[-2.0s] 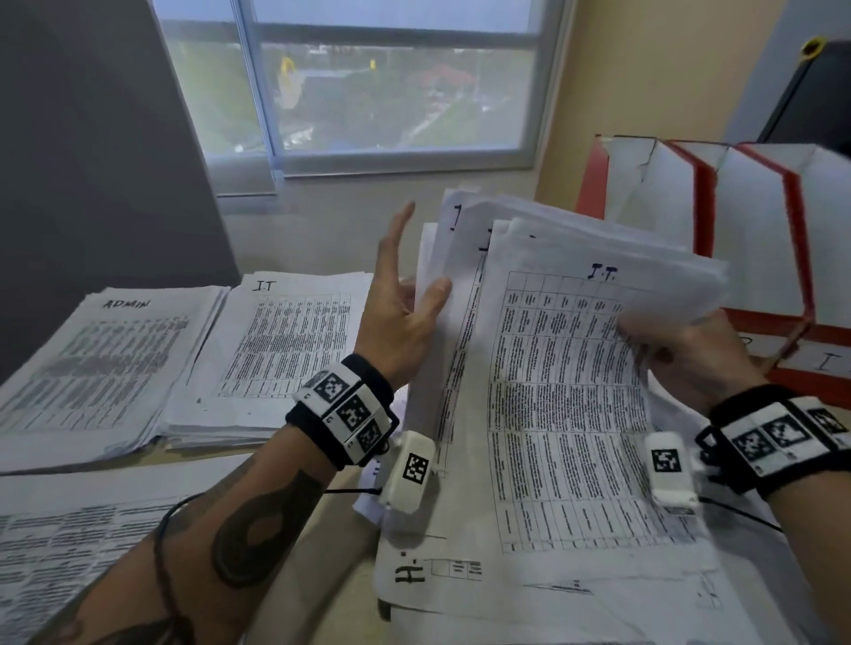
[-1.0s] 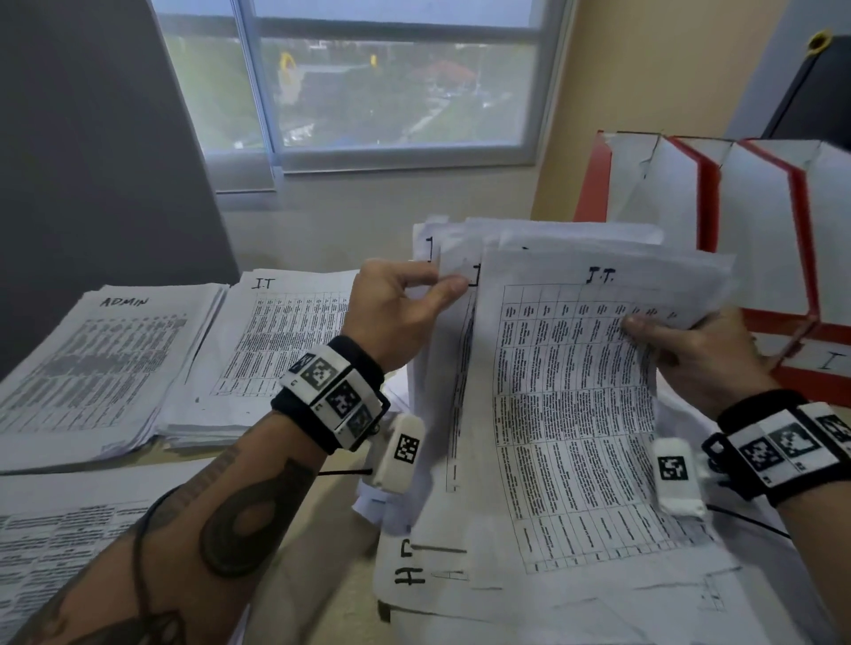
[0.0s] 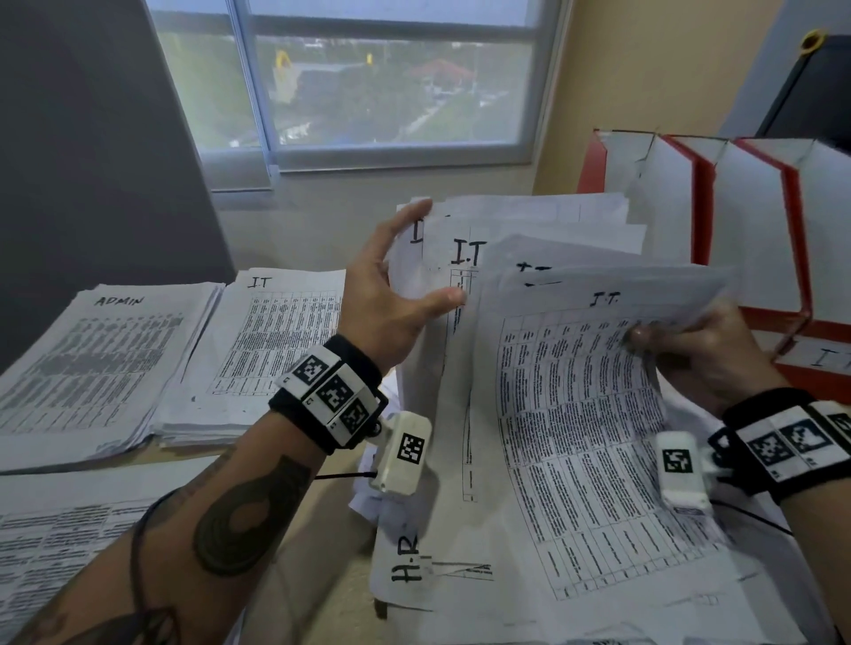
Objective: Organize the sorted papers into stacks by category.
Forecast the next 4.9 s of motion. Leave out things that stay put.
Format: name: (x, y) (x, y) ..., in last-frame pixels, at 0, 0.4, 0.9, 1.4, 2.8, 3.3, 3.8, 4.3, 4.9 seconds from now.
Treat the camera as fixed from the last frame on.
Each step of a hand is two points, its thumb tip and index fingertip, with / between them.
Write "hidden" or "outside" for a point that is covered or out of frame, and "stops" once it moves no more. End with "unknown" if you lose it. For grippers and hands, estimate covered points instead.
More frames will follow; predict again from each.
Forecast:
sheaf of papers marked IT: (569, 406) (569, 404) (570, 402) (572, 400) (579, 398) (586, 399) (586, 400) (584, 404) (590, 406)
left hand: (461, 298)/(429, 218) (447, 265)/(445, 267) (426, 255)/(429, 266) (455, 275)/(441, 279) (468, 272)/(416, 217) (462, 266)/(472, 263) (465, 269)/(436, 299) (468, 292)/(471, 264) (464, 295)/(467, 230)
right hand: (632, 336)/(625, 299) (636, 324)/(629, 292) (654, 318)/(656, 294) (639, 309)/(638, 293) (647, 306)/(637, 281) (659, 304)/(657, 285) (658, 313)/(664, 296) (658, 319)/(649, 283) (659, 322)/(649, 279)

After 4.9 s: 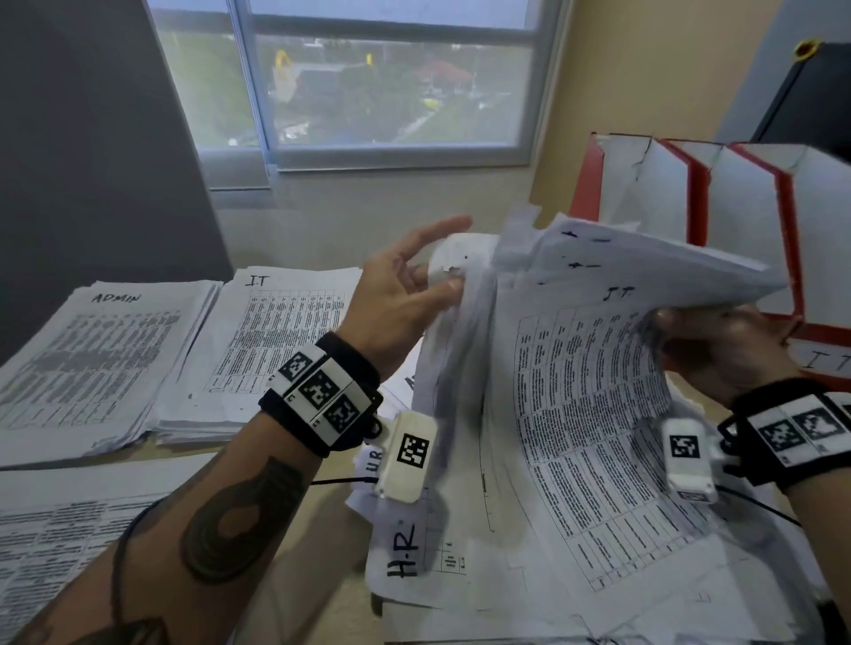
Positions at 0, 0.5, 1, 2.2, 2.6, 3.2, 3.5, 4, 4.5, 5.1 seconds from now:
sheaf of papers marked IT: (585, 406) (638, 234) (601, 276) (576, 273) (526, 204) (291, 330) (298, 347) (278, 345) stops
sheaf of papers marked ADMIN: hidden (616, 481) (616, 481) (616, 481) (616, 481) (616, 481) (616, 481) (530, 441) (564, 334) (582, 331)
left hand: (461, 294)/(465, 229) (535, 234)/(527, 228) (528, 300)/(499, 268) (512, 312)/(495, 307) (446, 236)/(436, 242) (242, 345)/(218, 358) (255, 370)/(202, 328) (439, 427)/(407, 390) (462, 308)/(435, 301) (464, 322)/(446, 308)

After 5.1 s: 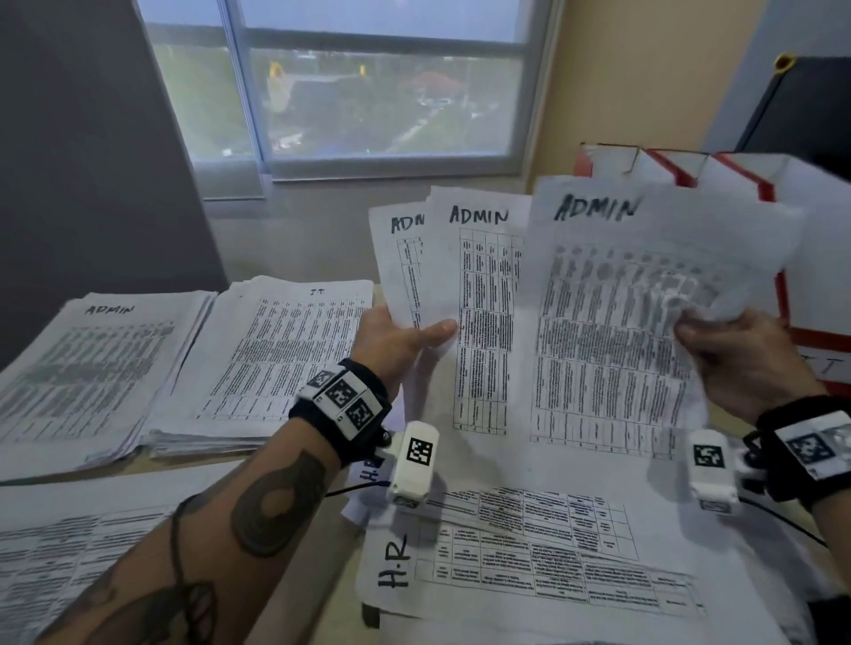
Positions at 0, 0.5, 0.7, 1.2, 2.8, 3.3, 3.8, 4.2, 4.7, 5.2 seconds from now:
sheaf of papers marked ADMIN: (572, 339) (549, 347) (549, 335) (535, 363) hidden (538, 125) (552, 222) (538, 279) (559, 214) (579, 235)
left hand: (458, 330)/(440, 317) (486, 328)/(427, 265) (459, 298)/(434, 231) (458, 330)/(460, 252) unknown
right hand: (665, 328)/(676, 318) (608, 318)/(600, 307) (613, 322)/(622, 313) (644, 307)/(623, 300) unknown

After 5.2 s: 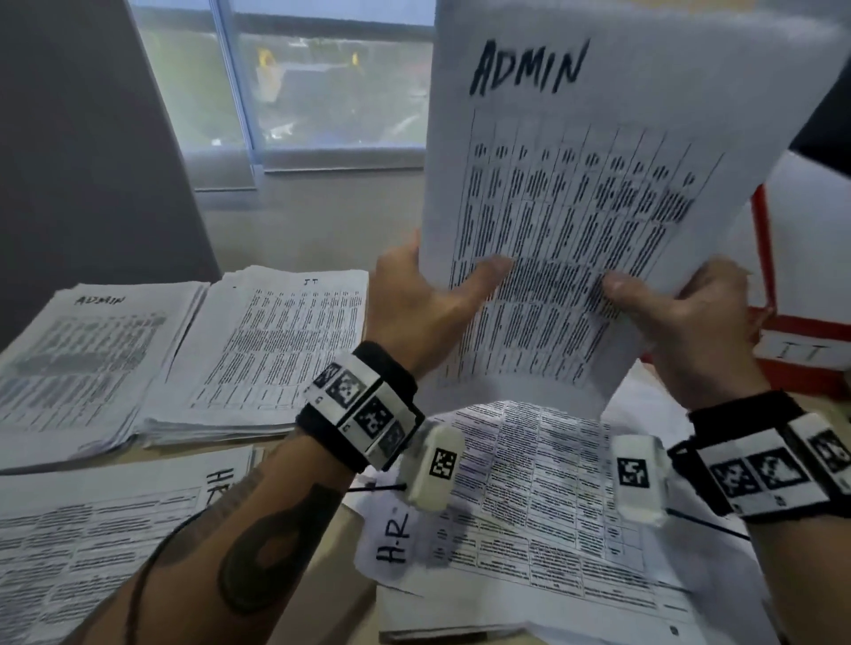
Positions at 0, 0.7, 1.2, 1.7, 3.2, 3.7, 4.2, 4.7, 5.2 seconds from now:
sheaf of papers marked ADMIN: (572, 219) (349, 218) hidden hidden (83, 360) stops
sheaf of papers marked HR: (539, 472) (539, 472) (539, 472) (539, 472) (559, 392) (558, 370) (524, 341) (518, 323) (505, 319)
left hand: (499, 261)/(478, 263) (278, 261)/(257, 297) unknown
right hand: (606, 278)/(613, 260) (515, 389)/(521, 353) unknown

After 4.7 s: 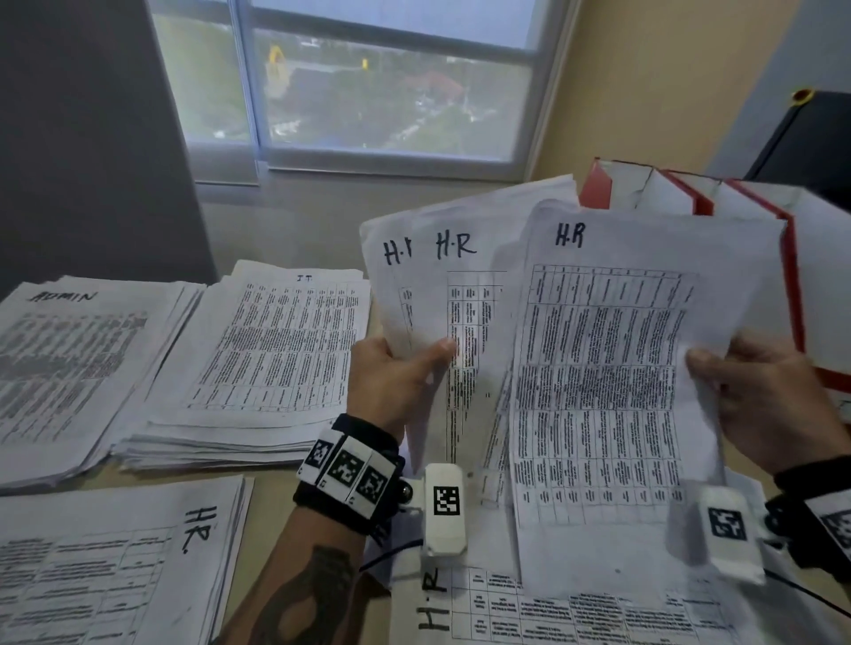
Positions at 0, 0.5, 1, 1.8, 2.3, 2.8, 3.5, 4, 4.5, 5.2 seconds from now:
sheaf of papers marked HR: (578, 386) (566, 393) (559, 390) (569, 391) (598, 323) (586, 281) (586, 292) (405, 440) outside outside
sheaf of papers marked HR: (565, 618) (565, 618) (565, 618) (565, 618) (565, 618) (565, 618) (565, 618) (565, 618) (565, 618) (571, 562)
left hand: (455, 345)/(443, 347) (469, 352)/(445, 339) (428, 333)/(439, 342) (432, 331)/(443, 336) (539, 321)/(507, 367) (540, 273)/(509, 277) (527, 321)/(492, 343) unknown
right hand: (688, 357)/(678, 339) (667, 341)/(665, 336) (651, 332)/(637, 329) (672, 336)/(660, 320) (672, 272)/(672, 251) (739, 229)/(768, 209) (672, 311)/(688, 281) (551, 519)/(530, 428) (556, 538)/(543, 468) (550, 510)/(542, 468)

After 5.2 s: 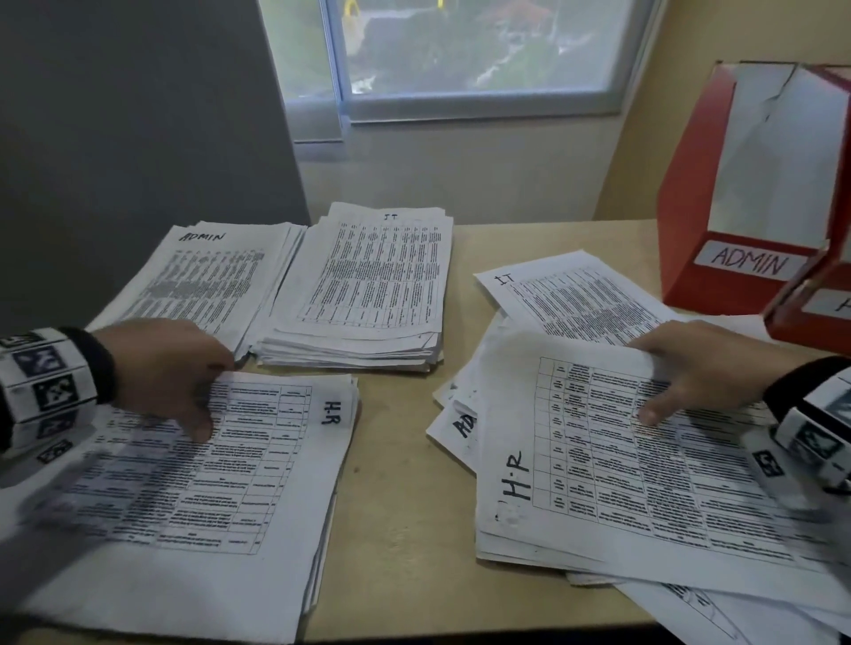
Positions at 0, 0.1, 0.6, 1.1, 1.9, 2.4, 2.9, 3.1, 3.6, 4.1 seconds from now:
sheaf of papers marked HR: (179, 485) (223, 402) stops
sheaf of papers marked HR: (652, 452) (652, 445) (682, 248) (701, 325) (681, 306) (679, 318) (702, 326) (706, 314) (712, 326) (745, 226)
left hand: (215, 446)/(220, 401) (244, 421)/(250, 358) (553, 241)/(543, 271) (535, 263)/(534, 280) (513, 273)/(522, 185) (546, 241)/(540, 249) (575, 258)/(563, 259) (538, 220)/(547, 251) (573, 264)/(551, 183) (666, 200)/(616, 156)
right hand: (631, 426)/(625, 389) (638, 391)/(639, 379) (724, 263)/(711, 266) (788, 288)/(775, 264) (800, 284)/(810, 270) (800, 291)/(832, 288) (786, 271)/(757, 261) (844, 258)/(785, 259) (769, 274)/(738, 261) (812, 183)/(824, 153)

